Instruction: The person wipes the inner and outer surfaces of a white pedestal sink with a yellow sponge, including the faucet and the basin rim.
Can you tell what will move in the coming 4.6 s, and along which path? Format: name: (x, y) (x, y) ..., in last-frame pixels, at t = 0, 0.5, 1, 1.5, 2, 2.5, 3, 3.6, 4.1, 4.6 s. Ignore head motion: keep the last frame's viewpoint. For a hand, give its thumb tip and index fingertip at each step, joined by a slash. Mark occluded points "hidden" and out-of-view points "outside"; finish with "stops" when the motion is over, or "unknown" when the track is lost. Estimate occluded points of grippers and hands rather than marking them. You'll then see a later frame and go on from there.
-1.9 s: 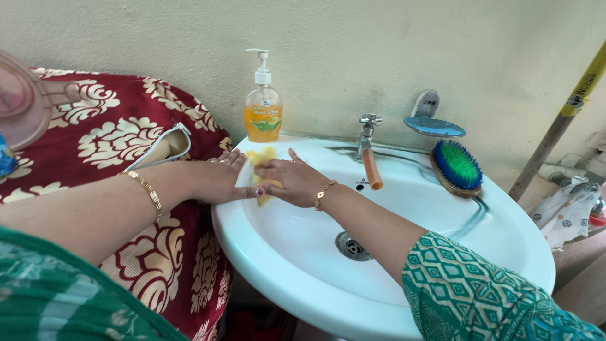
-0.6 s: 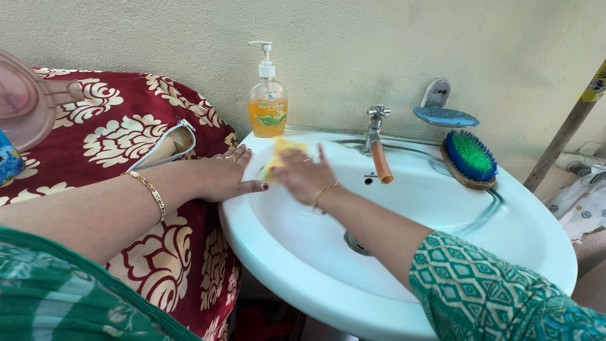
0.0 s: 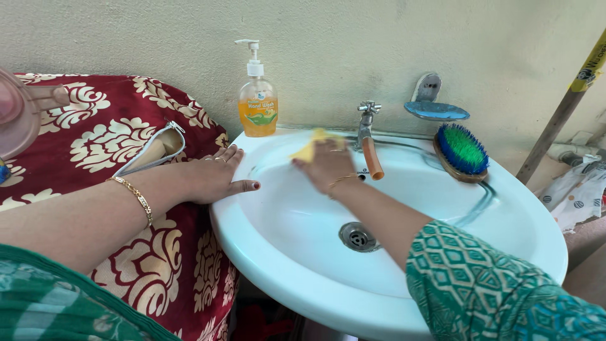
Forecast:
yellow sponge cloth: (314, 148) (317, 146) (294, 151) (274, 165) (287, 156) (279, 161) (276, 160) (303, 150) (319, 146) (316, 144)
right hand: (290, 163)/(311, 144) (309, 153)/(312, 149) (297, 164)/(293, 156) (275, 178)/(274, 160) (279, 177)/(290, 150) (268, 183)/(283, 152) (262, 185)/(276, 153) (284, 171)/(300, 146) (291, 164)/(315, 140) (291, 157)/(312, 140)

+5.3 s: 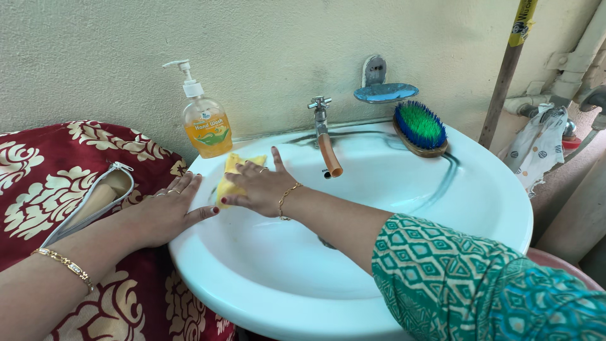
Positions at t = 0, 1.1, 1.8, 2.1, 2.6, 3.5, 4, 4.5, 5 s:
yellow sponge cloth: (236, 178) (234, 174) (268, 161) (246, 165) (233, 176) (264, 161) (273, 158) (286, 155) (274, 155)
right hand: (231, 194)/(239, 169) (228, 193)/(236, 166) (247, 195)/(267, 155) (236, 192)/(253, 156) (227, 202)/(246, 166) (246, 180)/(275, 156) (258, 191)/(271, 154) (256, 190)/(288, 166) (254, 181)/(272, 148)

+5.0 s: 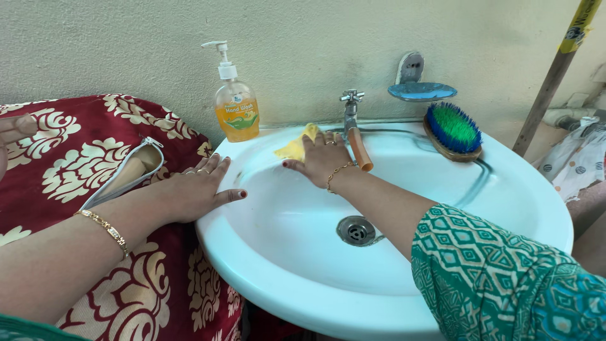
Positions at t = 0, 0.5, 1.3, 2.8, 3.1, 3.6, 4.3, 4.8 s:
yellow sponge cloth: (301, 145) (298, 147) (261, 174) (420, 183) (336, 185) (331, 172) (279, 184) (375, 189)
left hand: (240, 193)/(223, 157) (242, 195)/(224, 157) (242, 196)/(226, 158) (254, 186)/(238, 151) (256, 187)/(239, 151) (255, 187)/(240, 151) (272, 197)/(262, 163) (273, 200)/(264, 166)
right hand: (279, 169)/(299, 138) (286, 159)/(298, 140) (279, 187)/(264, 154) (444, 196)/(409, 180) (360, 201)/(328, 186) (350, 191)/(322, 169) (306, 186)/(272, 176) (396, 188)/(363, 186)

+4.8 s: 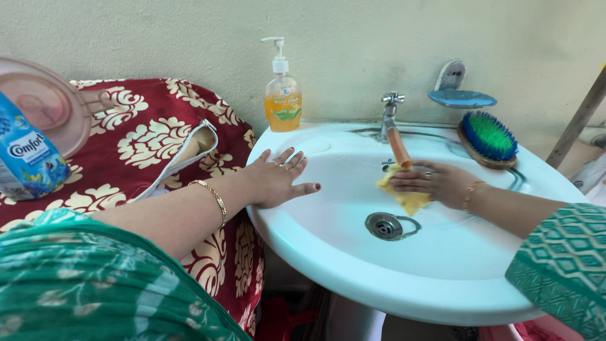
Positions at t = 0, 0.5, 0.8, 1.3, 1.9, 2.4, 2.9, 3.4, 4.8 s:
yellow sponge cloth: (405, 189) (335, 206) (369, 239) (308, 191) (288, 183) (335, 132) (332, 135) (339, 140) (338, 138)
left hand: (317, 188)/(306, 157) (314, 188)/(301, 153) (315, 188)/(303, 153) (315, 184)/(303, 151) (300, 148)/(280, 124) (319, 168)/(299, 139) (313, 172)/(295, 145) (315, 175)/(294, 142) (305, 183)/(288, 143)
right hand: (427, 189)/(394, 186) (342, 236)/(327, 207) (363, 256)/(350, 234) (311, 221)/(298, 189) (275, 189)/(274, 166) (326, 144)/(339, 136) (324, 147)/(335, 135) (328, 146)/(345, 134) (334, 143)/(347, 130)

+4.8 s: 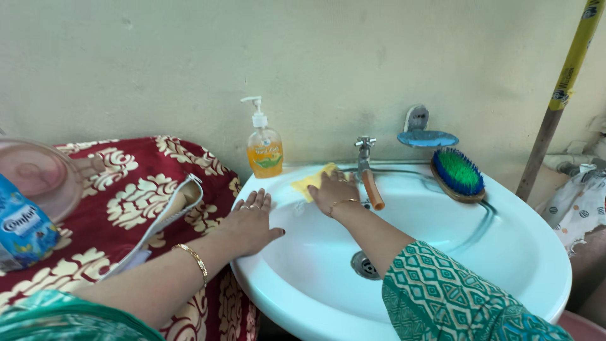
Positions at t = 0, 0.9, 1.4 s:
yellow sponge cloth: (314, 182) (303, 187) (306, 183)
right hand: (310, 187)/(323, 173) (304, 192)/(308, 176) (306, 189)/(316, 170)

